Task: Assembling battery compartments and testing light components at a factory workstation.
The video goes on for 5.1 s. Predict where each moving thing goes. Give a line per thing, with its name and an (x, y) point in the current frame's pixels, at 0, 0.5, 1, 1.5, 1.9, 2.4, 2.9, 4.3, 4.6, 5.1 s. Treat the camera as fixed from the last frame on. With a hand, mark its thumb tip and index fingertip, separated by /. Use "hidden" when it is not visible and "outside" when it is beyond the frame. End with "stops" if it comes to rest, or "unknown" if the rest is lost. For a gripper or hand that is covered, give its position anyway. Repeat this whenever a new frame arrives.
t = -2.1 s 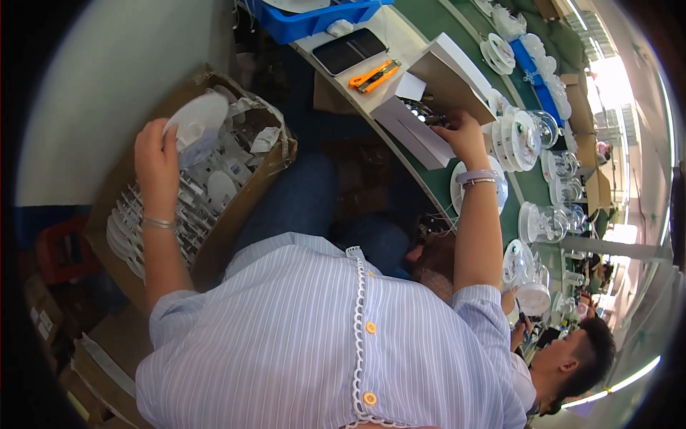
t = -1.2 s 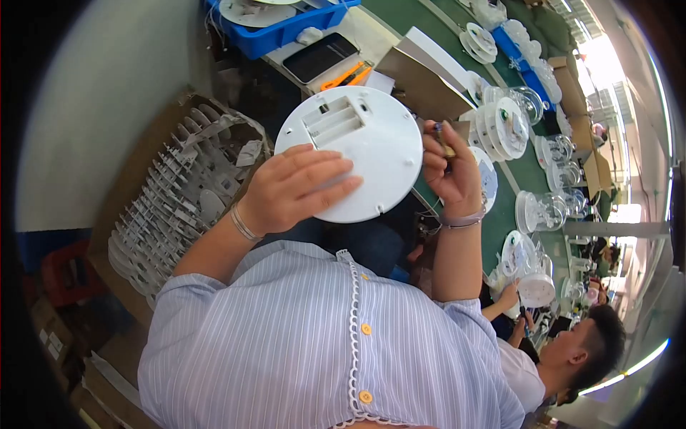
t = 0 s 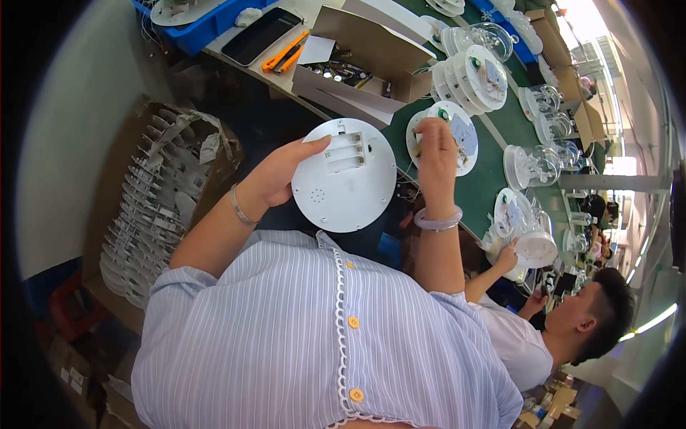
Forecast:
white round lamp base with circuit board: (344, 175) (348, 194) (344, 182) (341, 182) (353, 169) (348, 168) (352, 177) (324, 149) (323, 142) (329, 151)
blue and gold AA battery: (389, 152) (360, 158) (343, 145) (344, 150) (357, 134) (359, 138) (364, 143) (328, 114) (324, 108) (335, 115)
blue and gold AA battery: hidden hidden hidden hidden hidden (392, 151) (366, 156) (327, 126) stops
blue and gold AA battery: hidden hidden hidden hidden hidden hidden hidden (365, 75) (335, 127) (326, 139)
left hand: (329, 138)/(342, 141) (326, 140)/(348, 152) (313, 128)/(334, 137) (330, 150)/(330, 140) (330, 156)/(333, 138) (336, 165)/(336, 147) (341, 171)/(340, 154) (308, 142)/(307, 127) (301, 128)/(307, 123) (304, 133)/(312, 130)
right hand: (426, 125)/(415, 128) (345, 168)/(351, 145) (380, 167)/(381, 148) (371, 179)/(380, 158) (400, 159)/(399, 143) (389, 164)/(400, 134) (375, 164)/(383, 145) (371, 70)/(376, 64) (345, 123)/(351, 113) (318, 146)/(326, 133)

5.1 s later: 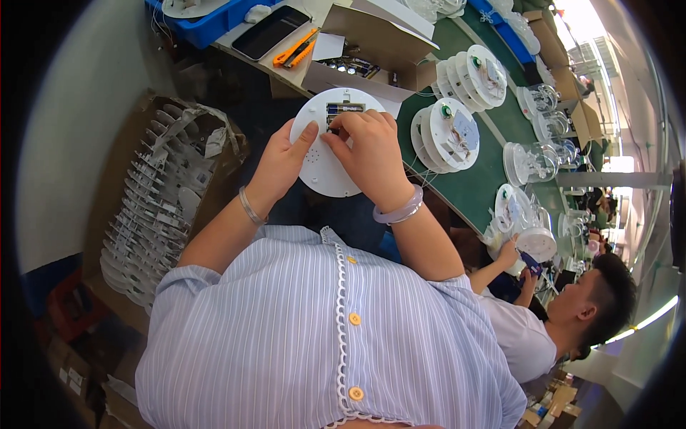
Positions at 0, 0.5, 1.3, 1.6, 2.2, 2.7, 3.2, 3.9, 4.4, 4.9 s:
white round lamp base with circuit board: (339, 143) (334, 144) (330, 149) (312, 187) (195, 187) (194, 306) (160, 199) (376, 147) (465, 129) (466, 127)
blue and gold AA battery: (345, 108) (334, 109) (332, 110) (319, 131) hidden hidden hidden hidden hidden hidden
blue and gold AA battery: (334, 117) (333, 121) (329, 123) (310, 148) hidden hidden hidden hidden hidden hidden
blue and gold AA battery: (337, 131) (334, 133) (328, 138) (301, 167) hidden hidden hidden hidden hidden hidden
left hand: (315, 124)/(322, 123) (315, 130)/(313, 120) (312, 132)/(308, 113) (284, 149)/(330, 149) (167, 133)/(224, 108) (64, 269)/(77, 172) (109, 165)/(158, 100) (347, 202)/(366, 200) (328, 188)/(345, 184) (303, 179)/(319, 170)
right hand: (329, 137)/(337, 125) (365, 137)/(372, 113) (371, 159)/(373, 115) (342, 174)/(326, 123) (369, 197)/(351, 207) (342, 217)/(314, 181) (381, 164)/(376, 112) (441, 148)/(419, 133) (487, 151)/(481, 148) (418, 143)/(416, 134)

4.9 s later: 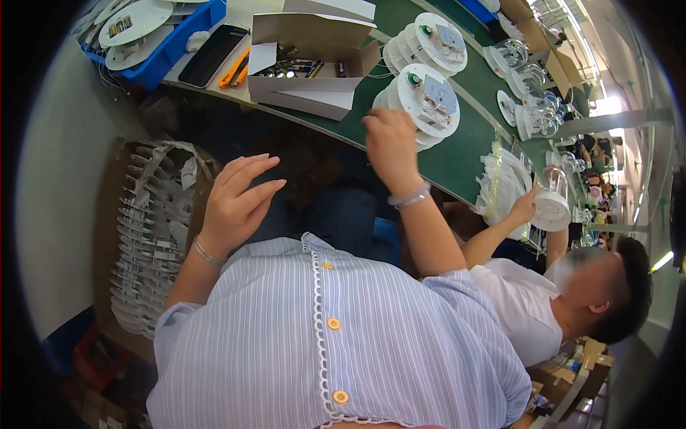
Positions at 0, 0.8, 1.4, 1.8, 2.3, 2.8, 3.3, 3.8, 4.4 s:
white round lamp base with circuit board: (428, 100) (476, 115) (499, 110) hidden hidden hidden hidden hidden hidden
white round lamp base with circuit board: hidden hidden hidden hidden (141, 207) (96, 190) (267, 130) (298, 111) (294, 107)
stack of white round lamp bases: (414, 112) (459, 123) (481, 124) stops
blue and gold AA battery: hidden hidden hidden hidden hidden hidden (372, 62) (389, 107) (362, 129)
left hand: (266, 194)/(277, 182) (235, 188)/(241, 179) (166, 215)/(164, 211) (140, 192)/(141, 197) (130, 202)/(127, 206) (79, 225)/(79, 219) (234, 162)/(245, 139) (270, 135)/(283, 118) (283, 142)/(289, 118)
right hand: (381, 128)/(378, 120) (424, 129)/(425, 128) (456, 129)/(457, 127) (423, 130)/(428, 120) (380, 95)/(376, 81) (330, 78)/(327, 69) (374, 73)/(369, 55) (400, 111)/(394, 92) (369, 139)/(366, 120)

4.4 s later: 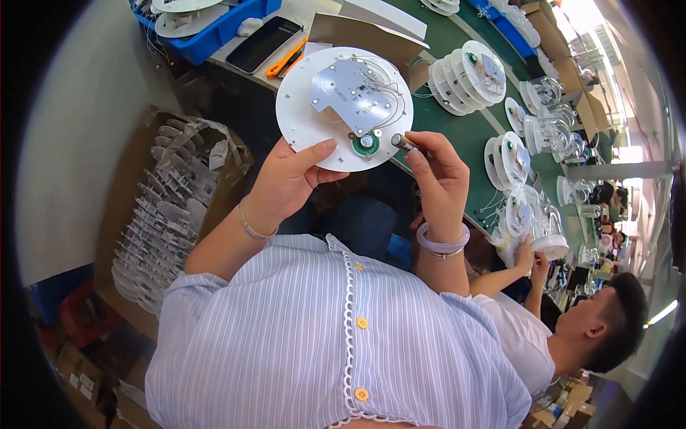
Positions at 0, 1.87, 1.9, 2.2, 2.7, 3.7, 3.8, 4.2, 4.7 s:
white round lamp base with circuit board: (344, 109) (355, 153) (355, 150) (356, 150) (355, 155) (307, 138) (304, 136) (294, 130) (322, 127)
blue and gold AA battery: (405, 144) (377, 133) (375, 131) (375, 127) (365, 132) (307, 114) (303, 113) (291, 105) (325, 103)
blue and gold AA battery: hidden hidden hidden hidden hidden hidden (343, 81) (365, 87) (326, 113)
left hand: (328, 141)/(336, 119) (335, 140)/(339, 118) (335, 140)/(339, 118) (334, 139)/(341, 116) (329, 142)/(339, 120) (280, 128)/(289, 115) (277, 127)/(286, 114) (267, 120)/(276, 106) (293, 117)/(298, 102)
right hand: (410, 154)/(410, 135) (385, 143)/(391, 130) (385, 142)/(391, 130) (386, 139)/(390, 126) (392, 129)/(398, 108) (344, 78)/(349, 79) (344, 83)/(347, 83) (359, 89)/(357, 86) (341, 121)/(337, 108)

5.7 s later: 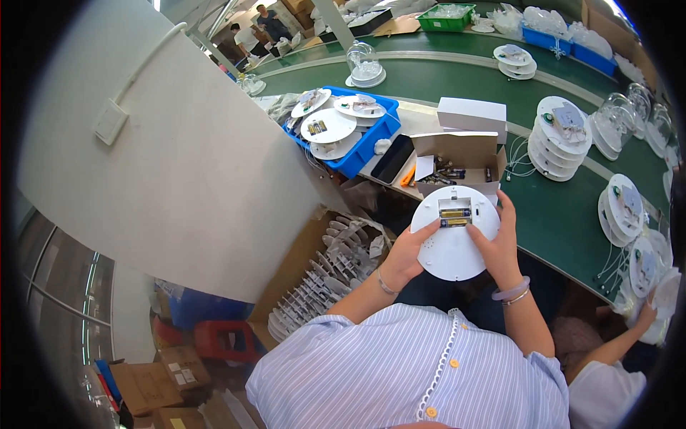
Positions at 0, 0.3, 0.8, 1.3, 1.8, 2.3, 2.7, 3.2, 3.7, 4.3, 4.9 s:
white round lamp base with circuit board: (456, 233) (455, 236) (452, 239) (443, 233) (427, 230) (424, 227) (439, 233) (445, 237) (453, 251) (447, 253) (431, 235)
blue and gold AA battery: (454, 213) (456, 218) (454, 223) (443, 216) (425, 212) (421, 210) (440, 217) (445, 217) (451, 235) (444, 240) (426, 217)
blue and gold AA battery: (456, 222) (455, 228) (452, 232) (444, 226) (427, 221) (423, 218) (441, 225) (446, 226) (451, 244) (444, 249) (429, 224)
blue and gold AA battery: hidden hidden hidden hidden hidden (460, 165) (442, 203) (443, 207) (450, 226) (444, 231) (424, 208)
left hand: (438, 222)/(444, 211) (437, 227)/(436, 211) (442, 229)/(435, 215) (431, 224)/(424, 209) (411, 229)/(417, 222) (409, 228)/(416, 220) (428, 234)/(431, 223) (428, 234)/(438, 227) (433, 227)/(439, 217) (433, 230)/(435, 222) (410, 230)/(417, 222)
right hand: (477, 226)/(494, 196) (474, 233)/(486, 211) (469, 240)/(482, 217) (461, 232)/(474, 211) (458, 174)/(459, 166) (457, 175)/(460, 166) (442, 208)/(441, 198) (467, 205)/(466, 182) (482, 238)/(478, 226) (470, 249)/(470, 235) (454, 169)/(456, 164)

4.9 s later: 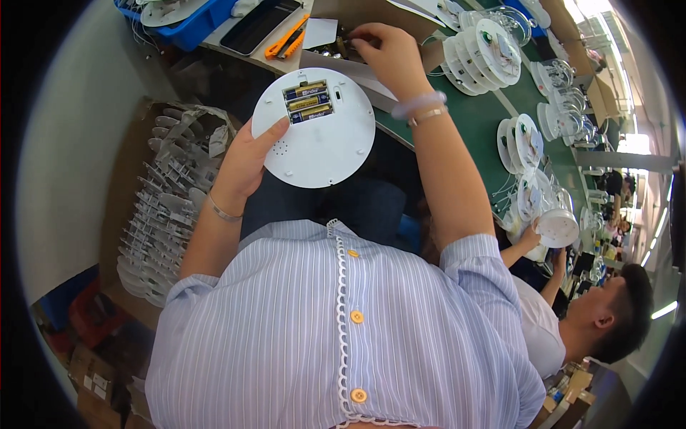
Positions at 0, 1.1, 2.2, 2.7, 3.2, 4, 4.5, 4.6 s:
white round lamp base with circuit board: (313, 128) (284, 179) (130, 307) (141, 327) (344, 173) (447, 129) (375, 201) (375, 198)
blue and gold AA battery: (308, 102) (279, 115) hidden hidden (340, 132) (379, 156) (403, 172) (402, 170)
blue and gold AA battery: (311, 113) (269, 141) hidden hidden (338, 150) (374, 169) (396, 181) (394, 179)
blue and gold AA battery: (305, 90) (287, 93) hidden hidden (344, 115) (387, 145) (413, 165) (412, 161)
blue and gold AA battery: (350, 44) (336, 184) (392, 228) (382, 242) (458, 186) (494, 174) hidden hidden
left hand: (285, 121)/(290, 108) (234, 140)/(288, 133) (111, 192)/(143, 151) (105, 200)/(143, 154) (284, 143)/(303, 127) (320, 126)/(359, 161) (329, 154)/(353, 154) (328, 155)/(349, 152)
right hand: (358, 45)/(359, 39) (310, 199)/(307, 182) (358, 236)/(343, 199) (350, 250)/(333, 219) (430, 166)/(457, 130) (484, 157)/(480, 155) (417, 222)/(425, 203) (417, 220)/(422, 198)

